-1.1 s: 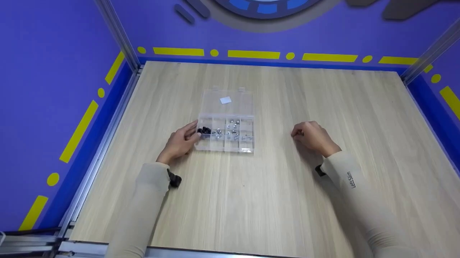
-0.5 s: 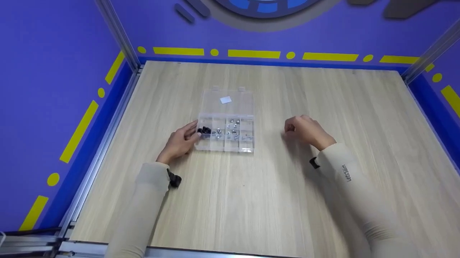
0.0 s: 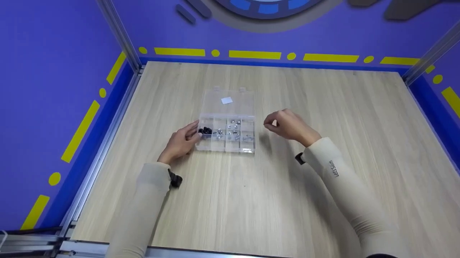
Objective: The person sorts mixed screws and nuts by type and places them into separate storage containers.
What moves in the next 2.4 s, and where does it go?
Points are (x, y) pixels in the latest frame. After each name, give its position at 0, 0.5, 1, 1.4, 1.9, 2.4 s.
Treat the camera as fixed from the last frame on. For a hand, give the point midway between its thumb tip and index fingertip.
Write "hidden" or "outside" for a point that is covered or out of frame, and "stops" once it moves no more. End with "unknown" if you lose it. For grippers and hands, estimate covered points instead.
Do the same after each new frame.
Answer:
small silver screw: (264, 125) (248, 128) (244, 131) hidden hidden hidden
right hand: (268, 129) (253, 131) (251, 134) (250, 137) stops

